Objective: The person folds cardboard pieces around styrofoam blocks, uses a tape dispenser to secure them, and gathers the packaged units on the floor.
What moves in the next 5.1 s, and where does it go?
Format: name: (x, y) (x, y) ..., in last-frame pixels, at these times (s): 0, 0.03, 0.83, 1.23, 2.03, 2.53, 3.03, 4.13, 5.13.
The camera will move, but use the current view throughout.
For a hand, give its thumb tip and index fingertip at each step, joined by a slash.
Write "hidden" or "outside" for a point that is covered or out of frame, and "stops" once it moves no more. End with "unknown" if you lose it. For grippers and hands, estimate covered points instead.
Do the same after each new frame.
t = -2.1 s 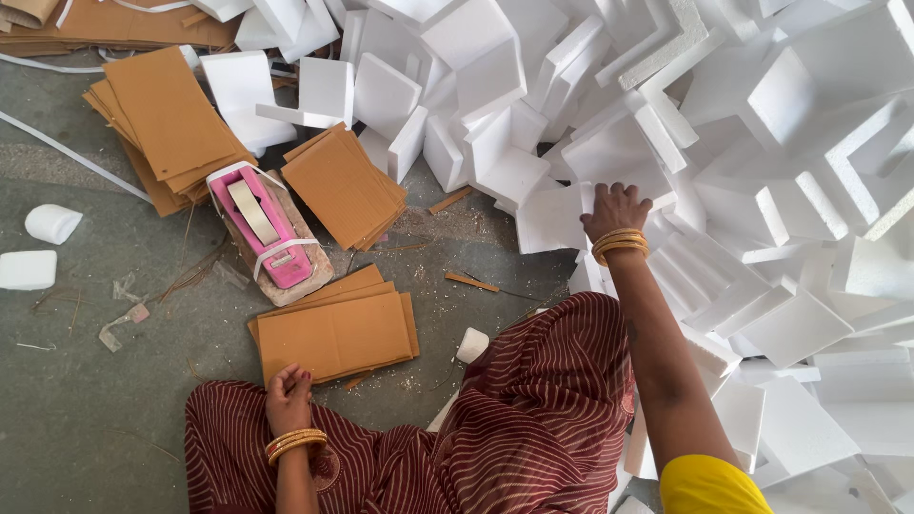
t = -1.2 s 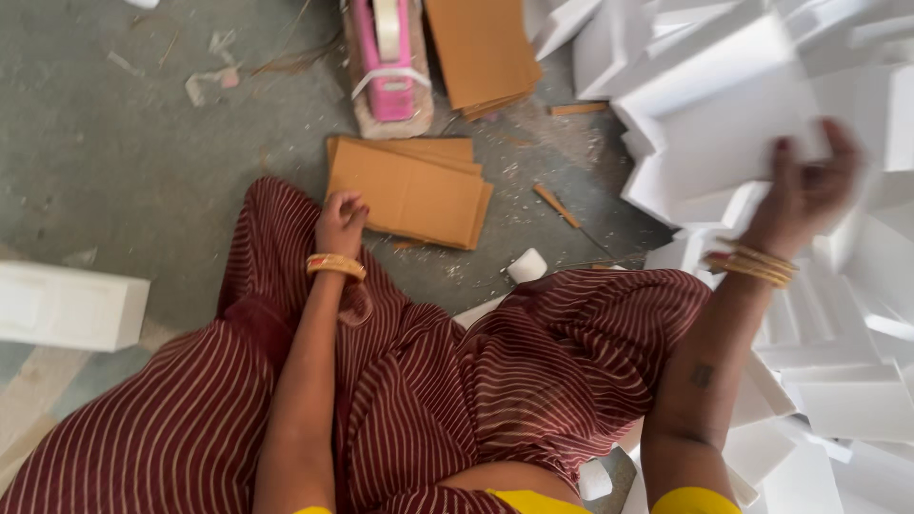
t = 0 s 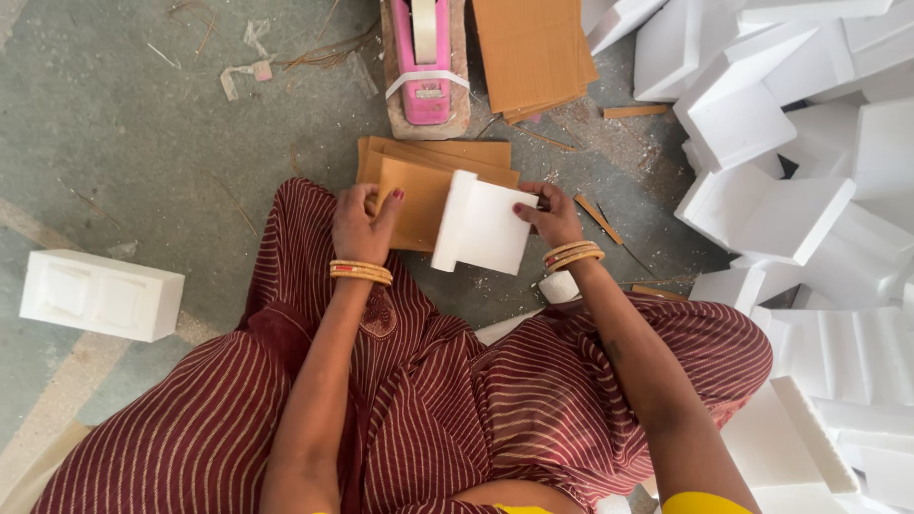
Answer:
white styrofoam corner block: (480, 223) (477, 224) (451, 192) (458, 199) (448, 197) (446, 204) (421, 172) (449, 170) (448, 166)
long brown cardboard sheet: (414, 203) (415, 202) (427, 179) (438, 161) hidden hidden hidden hidden hidden
short brown cardboard sheet: (528, 51) (528, 51) (528, 51) (528, 51) (528, 51) (494, 90) (438, 199) (440, 219) (438, 216)
left hand: (405, 196)/(383, 197) (413, 197)/(391, 204) (421, 232)/(396, 211) (418, 216)/(395, 195) (425, 182)/(417, 150) (421, 183)/(417, 155) (421, 179)/(419, 149) (419, 196)/(418, 166) (408, 185)/(408, 152)
right hand: (514, 208)/(519, 190) (514, 208)/(518, 190) (488, 220)/(501, 182) (490, 219)/(506, 187) (484, 64)/outside (462, 167)/(518, 93) (411, 252)/(456, 196) (458, 188)/(474, 141) (486, 118)/(469, 101)

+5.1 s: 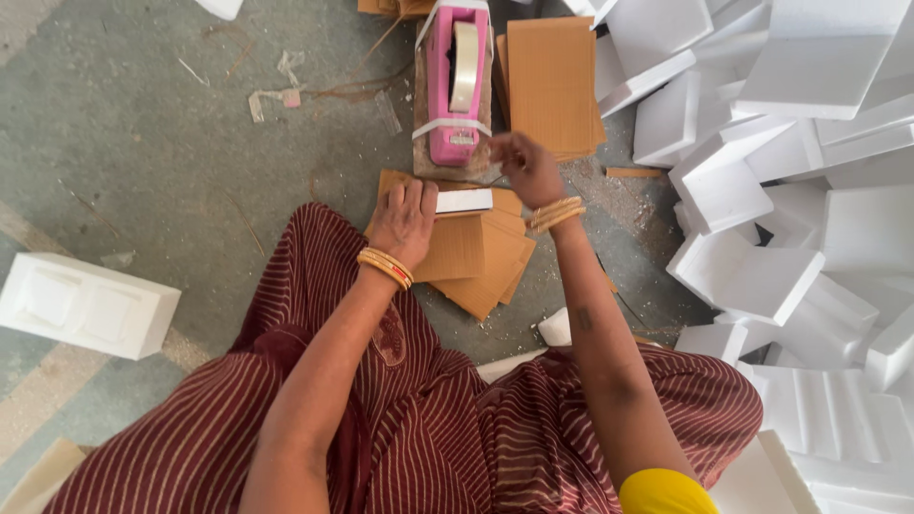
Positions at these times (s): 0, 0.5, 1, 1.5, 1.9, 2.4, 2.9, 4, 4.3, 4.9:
white styrofoam corner block: (461, 201) (461, 191) (463, 192) (464, 203) (469, 205) (478, 214) (484, 216) (457, 200) (454, 200) (474, 202)
short brown cardboard sheet: (450, 247) (444, 243) (442, 245) (448, 244) (452, 248) (463, 249) (469, 250) (463, 251) stops
left hand: (424, 215)/(428, 184) (425, 202)/(429, 176) (432, 209)/(434, 182) (434, 215)/(436, 190) (438, 219)/(441, 189) (443, 223)/(452, 197) (447, 220)/(449, 198) (505, 295)/(496, 288) (449, 223)/(438, 171) (450, 214)/(439, 192)
right hand: (504, 161)/(489, 144) (468, 219)/(467, 223) (456, 214)/(476, 219) (502, 191)/(505, 152) (467, 158)/(486, 113) (478, 181)/(485, 136) (479, 180)/(485, 170) (481, 216)/(458, 176) (467, 218)/(456, 173) (459, 105)/(461, 124)

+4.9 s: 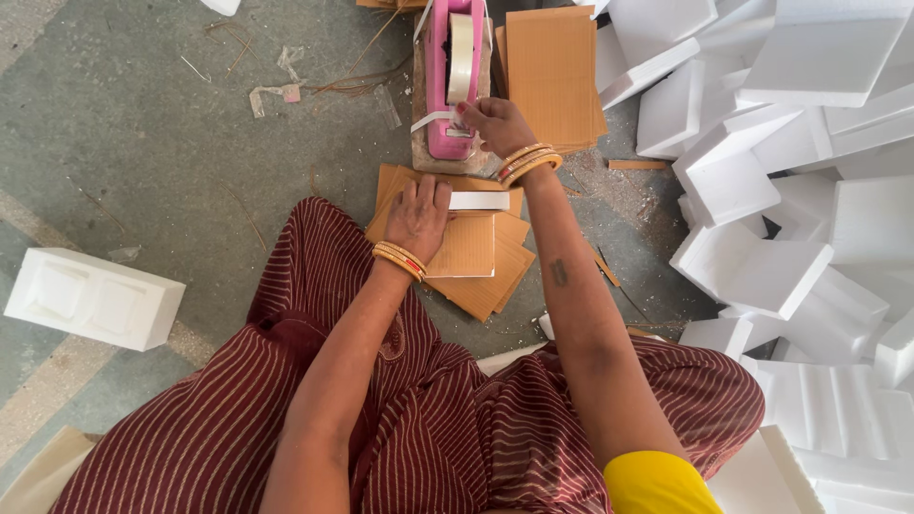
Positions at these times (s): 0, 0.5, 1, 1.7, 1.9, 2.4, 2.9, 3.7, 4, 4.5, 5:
white styrofoam corner block: (477, 201) (482, 193) (481, 193) (473, 215) (476, 214) (464, 210) (464, 260) (455, 266) (463, 272) (496, 258) (531, 257)
long brown cardboard sheet: hidden hidden hidden hidden hidden hidden hidden (456, 244) (462, 235) (496, 233) (500, 251)
short brown cardboard sheet: (463, 244) (457, 251) (462, 248) (453, 256) (455, 254) (455, 248) (458, 287) (454, 294) hidden hidden hidden
left hand: (452, 214)/(441, 191) (455, 211)/(447, 187) (452, 212)/(447, 190) (437, 222)/(440, 204) (434, 223)/(442, 204) (440, 219)/(436, 198) (439, 251)/(438, 241) (416, 256)/(428, 244) (428, 257)/(435, 246) (494, 313)/(474, 221) (514, 266)/(457, 169)
right hand: (462, 103)/(464, 122) (474, 237)/(478, 234) (474, 219)/(513, 183) (466, 162)/(484, 125) (466, 161)/(483, 125) (448, 148)/(462, 102) (454, 214)/(468, 159) (487, 212)/(506, 175) (508, 260)/(515, 198) (531, 234)/(531, 203) (554, 240)/(563, 201)

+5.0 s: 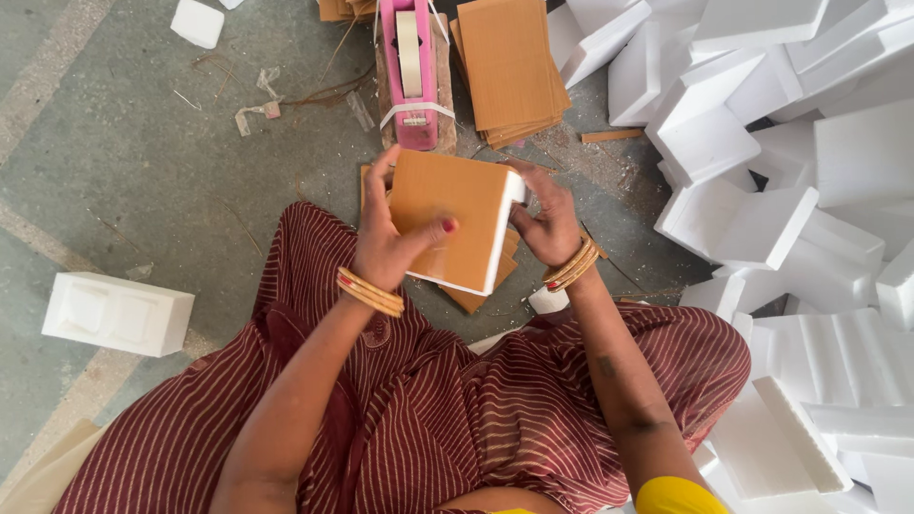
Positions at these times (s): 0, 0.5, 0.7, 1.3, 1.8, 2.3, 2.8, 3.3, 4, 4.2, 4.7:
white styrofoam corner block: (478, 221) (428, 214) (423, 215) (429, 194) (438, 177) (433, 192) (424, 193) (450, 257) (442, 206) (467, 211) (484, 217)
long brown cardboard sheet: (448, 218) (434, 187) (429, 194) hidden hidden hidden hidden (425, 221) (435, 182) (448, 183) (459, 190)
short brown cardboard sheet: hidden (439, 227) (430, 231) (436, 213) (436, 197) (430, 209) hidden hidden (459, 240) (500, 215) hidden
left hand: (455, 227)/(396, 145) (444, 226)/(419, 179) (425, 225)/(410, 187) (421, 209)/(402, 182) (416, 196)/(407, 167) (405, 207)/(403, 177) (412, 209)/(408, 177) (414, 257)/(421, 236) (426, 221)/(400, 183) (417, 235)/(400, 186) (461, 237)/(467, 200)
right hand: (505, 206)/(506, 166) (449, 231)/(458, 169) (439, 236)/(446, 176) (428, 126)/(429, 130) (444, 204)/(451, 211) (484, 164)/(489, 145) (432, 161)/(451, 113) (461, 224)/(488, 182) (480, 221)/(485, 180) (493, 208)/(513, 158) (508, 216)/(530, 165)

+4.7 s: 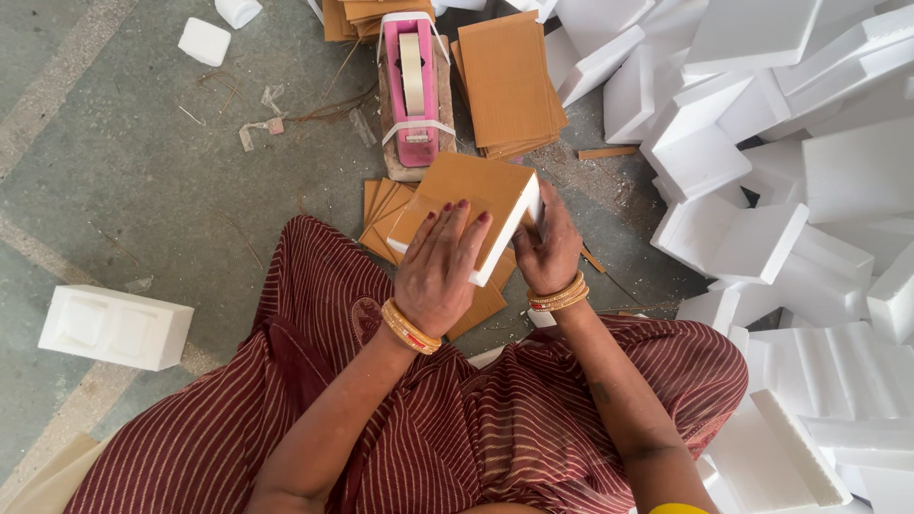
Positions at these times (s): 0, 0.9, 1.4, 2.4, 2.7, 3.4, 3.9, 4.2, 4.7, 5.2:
white styrofoam corner block: (493, 228) (493, 235) (489, 246) (468, 246) (435, 259) hidden hidden hidden hidden hidden
long brown cardboard sheet: (468, 203) (469, 218) (454, 240) (434, 243) (412, 264) hidden hidden hidden hidden hidden
white styrofoam corner block: (697, 138) (697, 138) (697, 138) (697, 138) (697, 138) (697, 138) (697, 138) (711, 107) (614, 183) (472, 282)
long brown cardboard sheet: (478, 307) (478, 307) (478, 307) (478, 307) (478, 307) (478, 307) (478, 307) (478, 307) (445, 256) (393, 247)
left hand: (471, 248)/(477, 213) (452, 247)/(416, 168) (452, 257)/(419, 183) (426, 239)/(411, 213) (399, 233)/(412, 242) (415, 269)/(408, 257) (407, 256)/(399, 242) (411, 251)/(400, 236) (402, 235)/(373, 208) (416, 246)/(390, 211)
right hand: (517, 227)/(538, 178) (525, 222)/(543, 184) (517, 231)/(520, 192) (486, 239)/(489, 193) (483, 271)/(460, 213) unknown

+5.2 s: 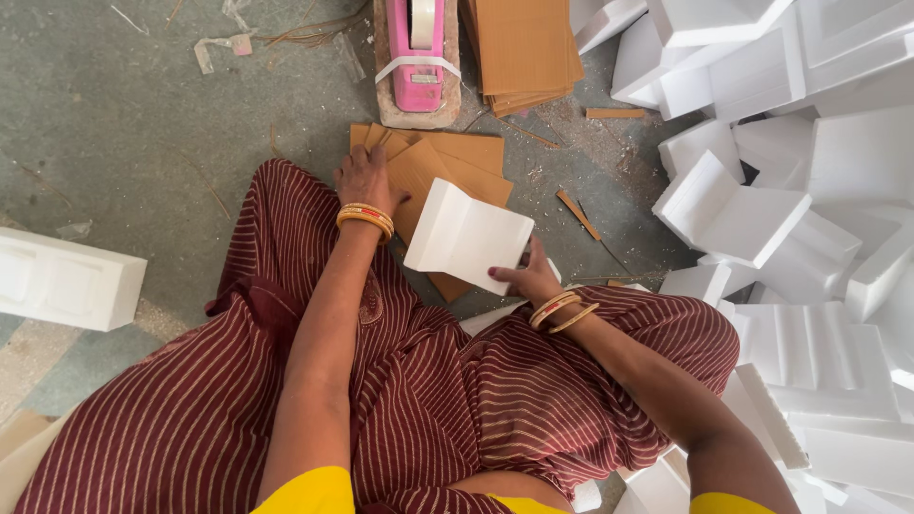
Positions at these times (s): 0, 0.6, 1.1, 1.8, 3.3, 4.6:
white styrofoam corner block: (468, 236) (485, 226) (480, 175) (476, 167) (462, 196) (445, 205)
long brown cardboard sheet: (421, 193) (442, 171) (586, 101) (678, 123) hidden hidden
left hand: (406, 194)/(379, 154) (463, 222)/(439, 182) (428, 206)/(407, 179) (423, 194)/(393, 175) (446, 178)/(448, 142) (431, 183)/(419, 162)
right hand: (490, 271)/(522, 232) (481, 256)/(501, 231) (497, 218)/(545, 122) (499, 200)/(514, 148) (474, 174)/(481, 141) (472, 218)/(491, 196)

